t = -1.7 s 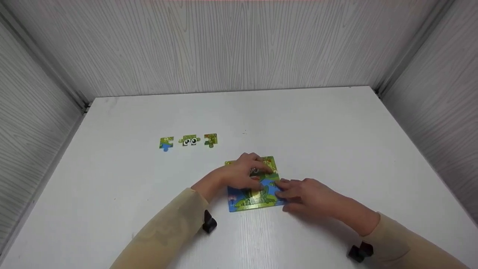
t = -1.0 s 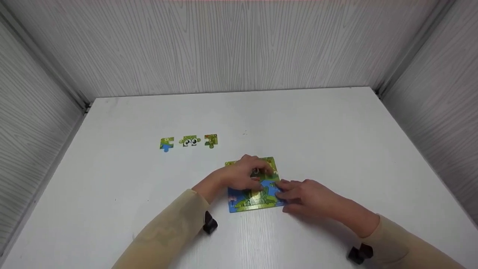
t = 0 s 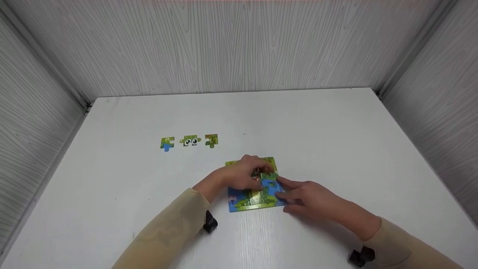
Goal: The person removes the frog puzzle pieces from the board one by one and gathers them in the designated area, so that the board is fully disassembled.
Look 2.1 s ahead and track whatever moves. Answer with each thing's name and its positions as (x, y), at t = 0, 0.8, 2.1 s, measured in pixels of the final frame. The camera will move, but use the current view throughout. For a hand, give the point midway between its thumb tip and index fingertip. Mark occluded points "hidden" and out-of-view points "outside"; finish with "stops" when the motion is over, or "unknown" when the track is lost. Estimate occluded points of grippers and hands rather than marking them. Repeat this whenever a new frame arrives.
blue and green edge puzzle piece: (270, 179) (270, 180) (262, 172)
left hand: (265, 176) (266, 174) (254, 164)

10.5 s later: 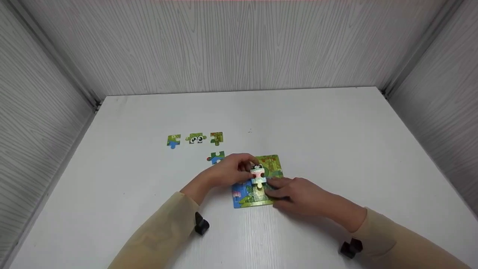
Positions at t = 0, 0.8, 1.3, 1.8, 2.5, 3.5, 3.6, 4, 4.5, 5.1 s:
frog mouth puzzle piece: (258, 176) (253, 163) (219, 147) (198, 150) (191, 156) stops
left hand: (254, 167) (247, 154) (214, 139) (193, 142) (186, 148) (187, 148) (187, 148) (186, 147) (185, 146) (193, 141)

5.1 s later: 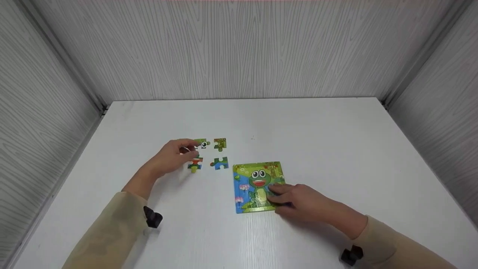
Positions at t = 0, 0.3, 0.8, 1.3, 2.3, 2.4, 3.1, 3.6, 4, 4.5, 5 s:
left hand: (197, 147) (223, 153) (245, 174) (246, 181) (247, 183) (247, 183) (246, 183) (246, 183) (246, 183) (246, 183) (246, 179)
right hand: (269, 201) (269, 201) (269, 200) (268, 200) (257, 205) (256, 207) stops

